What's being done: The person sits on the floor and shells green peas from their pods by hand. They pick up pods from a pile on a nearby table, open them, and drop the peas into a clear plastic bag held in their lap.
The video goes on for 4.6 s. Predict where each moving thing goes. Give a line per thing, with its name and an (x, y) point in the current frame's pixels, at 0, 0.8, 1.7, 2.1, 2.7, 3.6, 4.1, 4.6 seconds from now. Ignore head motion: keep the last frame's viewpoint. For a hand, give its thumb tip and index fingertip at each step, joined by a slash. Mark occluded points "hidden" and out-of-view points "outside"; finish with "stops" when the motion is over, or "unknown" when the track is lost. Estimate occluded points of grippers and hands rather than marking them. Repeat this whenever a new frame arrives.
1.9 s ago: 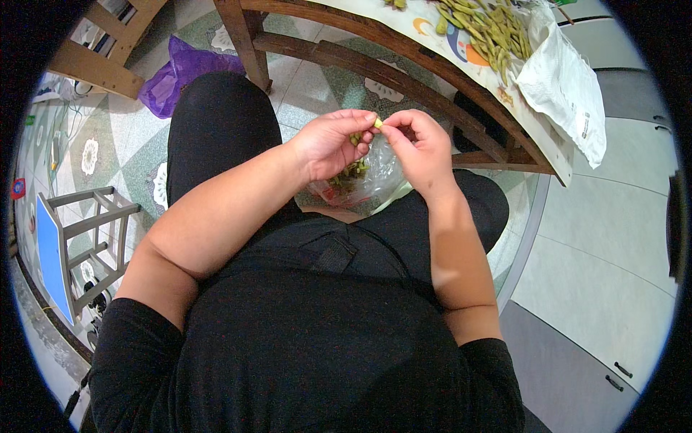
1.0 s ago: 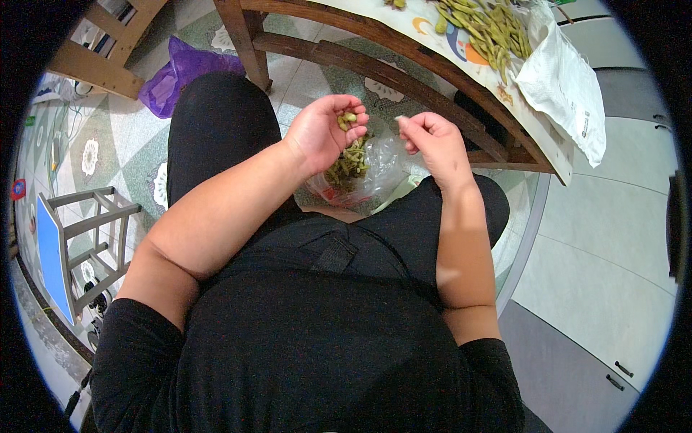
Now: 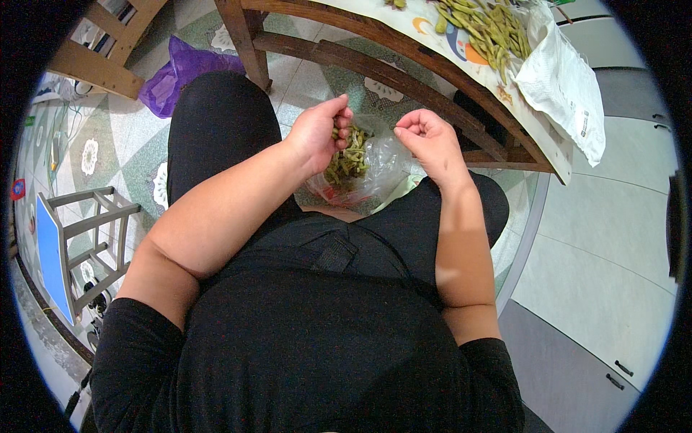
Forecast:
green bean pod: hidden outside (383, 119) (370, 123) (375, 125) (368, 122) (381, 111) (383, 113)
handful of shelled green beans: (335, 133) hidden hidden hidden hidden (352, 135) (354, 138) (356, 141)
left hand: (344, 98)/(345, 114) (360, 110)/(370, 114) (378, 117)/(383, 115) (363, 116)/(368, 120) (360, 108)/(363, 111) (358, 115)/(371, 115) (368, 115)/(371, 120) (373, 121)/(378, 122)
right hand: (397, 132)/(400, 128) (410, 4)/(416, 0) (387, 132)/(377, 130) (373, 134)/(363, 145) (384, 116)/(371, 134) (372, 122)/(377, 128) (383, 113)/(380, 117) (385, 114)/(380, 116)

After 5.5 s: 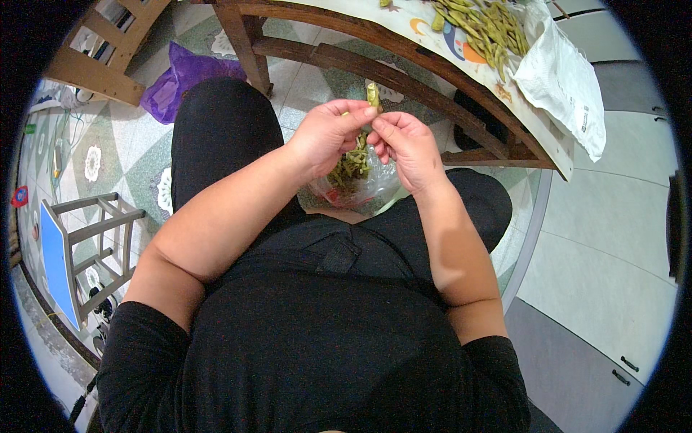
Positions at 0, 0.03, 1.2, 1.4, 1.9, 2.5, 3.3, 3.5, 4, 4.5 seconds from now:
green bean pod: (373, 102) (374, 103) (367, 112) (365, 113) (362, 113) (377, 114) hidden hidden hidden hidden
green bean pod: (386, 2) (386, 2) (386, 2) (386, 2) (386, 2) (386, 2) (386, 2) (386, 0) (376, 110) (377, 137)
left hand: (367, 108)/(370, 112) (368, 109)/(371, 113) (368, 115)/(368, 118) (373, 122)/(373, 122) (363, 116)/(367, 113) (363, 120)/(369, 115) (357, 116)/(365, 118) (361, 117)/(368, 121) (366, 97)/(379, 94) (376, 126)/(377, 124)
right hand: (379, 120)/(374, 123) (378, 121)/(373, 123) (379, 127)/(377, 129) (379, 125)/(382, 130) (372, 125)/(379, 128) (381, 124)/(394, 129) (403, 13)/outside (404, 12)/(392, 1) (386, 101)/(378, 99) (382, 133)/(375, 139)

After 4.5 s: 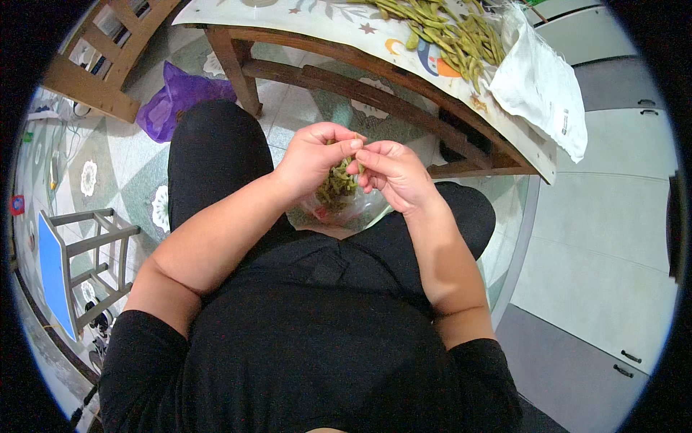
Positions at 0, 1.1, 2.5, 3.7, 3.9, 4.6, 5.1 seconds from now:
green bean pod: (359, 155) (352, 147) (355, 140) (352, 129) (354, 135) (355, 131) (367, 128)
left hand: (357, 145)/(359, 142) (343, 128)/(348, 133) (346, 134)/(354, 136) (349, 130)/(346, 133) stops
right hand: (363, 151)/(357, 157) (356, 139)/(354, 146) (356, 138)/(354, 145) (358, 138)/(359, 143) (361, 137)/(361, 145) (358, 136)/(357, 138) (371, 133)/(365, 135)

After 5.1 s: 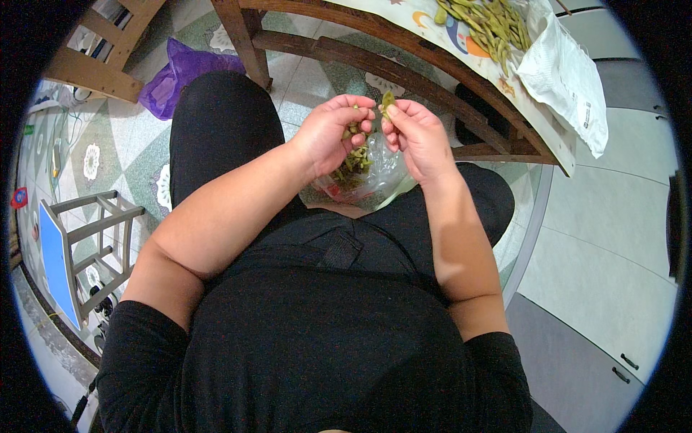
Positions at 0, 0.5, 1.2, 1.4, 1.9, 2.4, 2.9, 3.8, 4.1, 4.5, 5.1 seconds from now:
green bean pod: (441, 16) (441, 16) (460, 22) (400, 85) (379, 121) (378, 133) (378, 119) (379, 120) hidden hidden hidden
green bean pod: hidden hidden hidden hidden hidden hidden hidden hidden hidden (473, 23) (399, 100)
left hand: (366, 109)/(369, 105) (342, 91)/(351, 109) (363, 100)/(374, 102) (368, 93)/(379, 95) (375, 112)/(381, 107) (377, 114)/(378, 115) (369, 106)/(374, 114) (353, 101)/(357, 101) (356, 103)/(360, 106) (360, 97)/(350, 125) (377, 105)/(385, 97)
right hand: (393, 108)/(385, 110) (408, 109)/(408, 110) (454, 28)/(452, 14) (418, 81)/(407, 73) (392, 114)/(384, 121) (386, 120)/(381, 130) (381, 120)/(382, 130) (386, 127)/(387, 128) (434, 91)/(435, 92) (470, 24)/(476, 23) (407, 103)/(406, 101)

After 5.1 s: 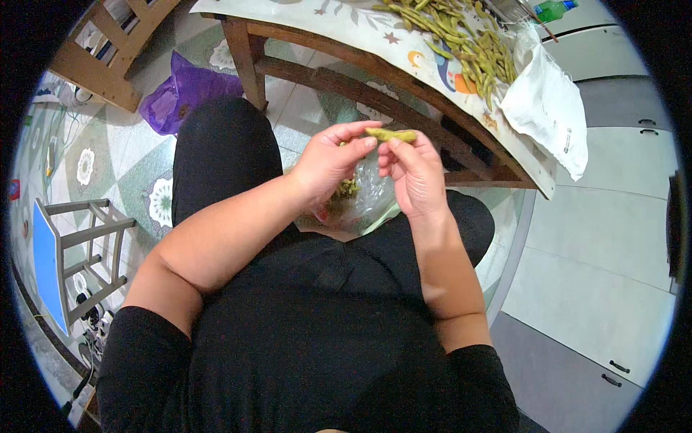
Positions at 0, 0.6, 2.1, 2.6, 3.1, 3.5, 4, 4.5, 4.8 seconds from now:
green bean pod: (390, 134) (368, 152) (363, 143) (359, 143) (366, 139) (362, 134) (360, 141) stops
left hand: (370, 138)/(377, 130) (369, 145)/(370, 143) (361, 145)/(364, 142) (358, 144)/(366, 139) (359, 136)/(368, 137) (363, 138)/(363, 143) (356, 139)/(355, 141) (362, 144)/(362, 148) (358, 147)/(358, 146)
right hand: (397, 138)/(397, 135) (372, 160)/(367, 154) (368, 149)/(368, 150) (367, 153)/(367, 149) (373, 144)/(370, 141) (375, 143)/(371, 146) (371, 148)/(367, 153) (371, 147)/(372, 151) (366, 152)/(372, 151)

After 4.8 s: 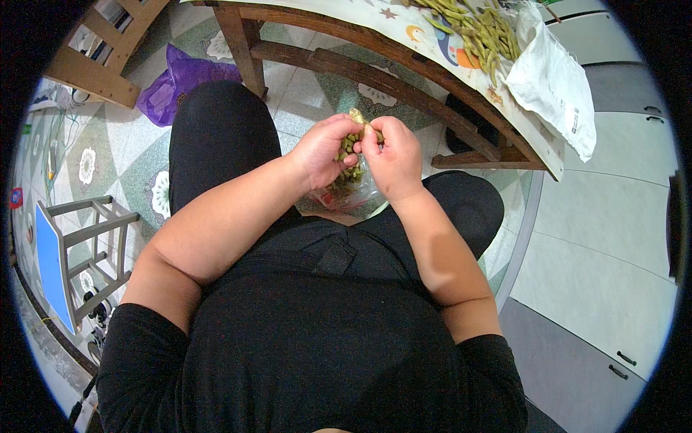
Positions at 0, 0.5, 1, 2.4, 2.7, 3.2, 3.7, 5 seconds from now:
handful of shelled green beans: (347, 146) (345, 143) (349, 146) (348, 148) (347, 147) (334, 126) outside outside
left hand: (359, 126)/(360, 125) (356, 127)/(358, 122) (364, 116)/(361, 122) (360, 124)/(365, 128) (360, 129)/(368, 125) (329, 103)/(348, 102) outside outside
right hand: (368, 131)/(374, 129) (371, 129)/(374, 126) (375, 122)/(370, 122) (372, 126)/(371, 121) (375, 125)/(376, 119) (386, 124)/(387, 123) (370, 135)/(370, 134) (351, 146)/(355, 148)

